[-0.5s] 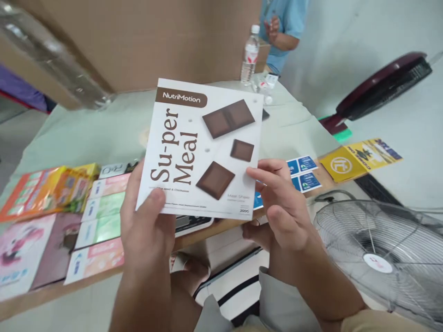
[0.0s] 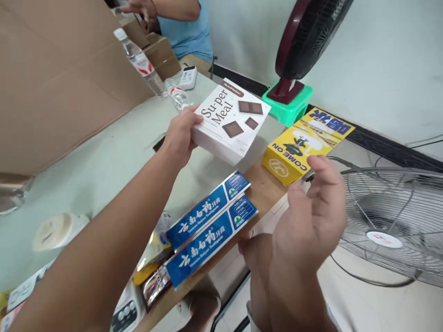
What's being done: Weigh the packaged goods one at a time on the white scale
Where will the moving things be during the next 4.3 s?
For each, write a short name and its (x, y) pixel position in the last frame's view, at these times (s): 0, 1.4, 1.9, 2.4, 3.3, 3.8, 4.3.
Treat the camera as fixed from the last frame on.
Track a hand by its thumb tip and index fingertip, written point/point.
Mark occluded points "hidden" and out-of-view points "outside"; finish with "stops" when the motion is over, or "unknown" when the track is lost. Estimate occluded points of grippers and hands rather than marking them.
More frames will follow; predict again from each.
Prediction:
white Super Meal box: (230, 118) (266, 124) stops
orange soap pack: outside outside outside outside outside outside (66, 331)
left hand: (202, 121)/(206, 110) (240, 113)/(241, 106) outside outside outside outside outside
right hand: (292, 186)/(306, 157) (321, 175)/(351, 162) unknown

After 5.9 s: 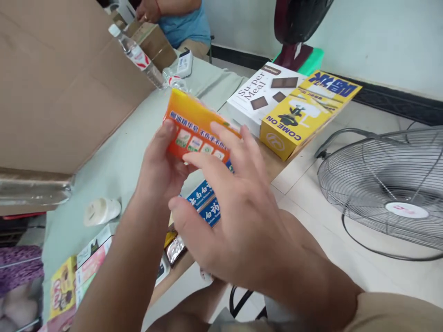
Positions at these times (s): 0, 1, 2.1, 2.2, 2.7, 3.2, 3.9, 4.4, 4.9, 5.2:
orange soap pack: (201, 132) (221, 124) (235, 129) stops
pink glass cup box: (61, 323) (61, 323) (61, 323) (61, 323) (61, 323) (61, 323) (61, 323) (95, 320) (124, 227) (136, 239)
right hand: (175, 200)/(181, 167) (214, 164)/(223, 155) (220, 155)/(230, 146) (220, 154)/(230, 144) (215, 163)/(225, 145) (187, 175)/(197, 174) outside outside outside (82, 296)/(90, 265)

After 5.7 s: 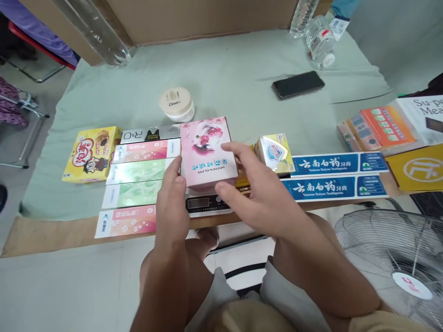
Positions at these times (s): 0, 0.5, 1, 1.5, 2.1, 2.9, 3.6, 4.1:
pink glass cup box: (208, 152) (225, 114) (386, 81) (344, 106) (343, 113) (342, 122) stops
left hand: (182, 171)/(189, 156) (232, 182)/(219, 140) (378, 102)/(350, 92) (363, 106)/(339, 102) (371, 115)/(341, 114) (395, 104)/(366, 106) (36, 245)/outside (24, 198)/(50, 199)
right hand: (214, 185)/(215, 147) (233, 213)/(220, 157) (396, 134)/(374, 104) (369, 147)/(343, 160) (372, 143)/(343, 152) (395, 134)/(417, 157) (183, 213)/(224, 241) (70, 176)/(75, 173)

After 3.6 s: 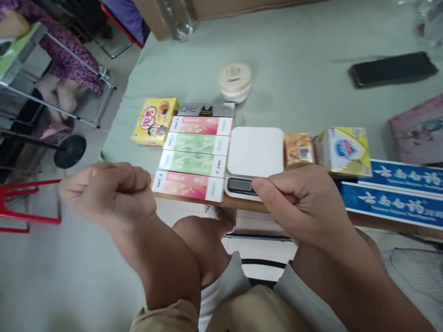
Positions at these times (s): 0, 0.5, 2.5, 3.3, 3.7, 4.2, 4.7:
yellow puff snack box: (155, 121) (155, 121) (252, 151) (253, 150) (245, 121) outside (367, 89)
left hand: (129, 176)/(102, 199) (107, 143)/(123, 148) unknown
right hand: (251, 180)/(292, 219) (143, 130)/(146, 128) (276, 183)/(271, 166) (274, 185)/(274, 164) (299, 195)/(294, 171) outside outside

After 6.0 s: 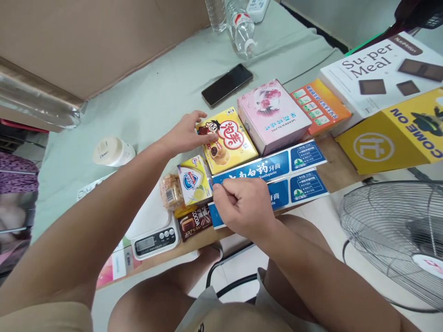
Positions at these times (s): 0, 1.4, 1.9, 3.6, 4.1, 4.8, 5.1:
pink toothpaste box: (109, 269) (131, 265) (115, 238) (147, 194) (123, 200) (267, 168) (270, 157)
right hand: (216, 186)/(236, 209) (117, 302)/(117, 300) (112, 331)/outside (125, 278)/(127, 285) (143, 274)/(144, 287) unknown

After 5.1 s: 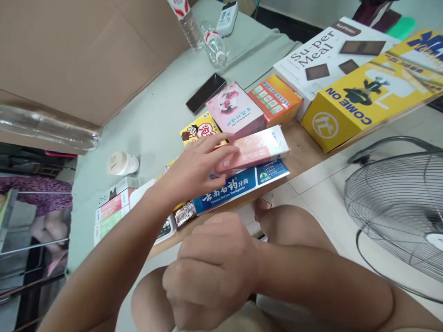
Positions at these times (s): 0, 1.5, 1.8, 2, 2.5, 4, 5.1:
pink toothpaste box: (248, 150) (258, 144) stops
green toothpaste box: (111, 224) (111, 224) (111, 224) (111, 251) hidden (171, 196) (146, 189)
right hand: (172, 298)/(175, 294) (147, 259)/(164, 272) (121, 283)/(132, 284) (124, 280)/(129, 266) (107, 313)/(93, 313) (140, 235)/(153, 216) (135, 246)/(119, 225)

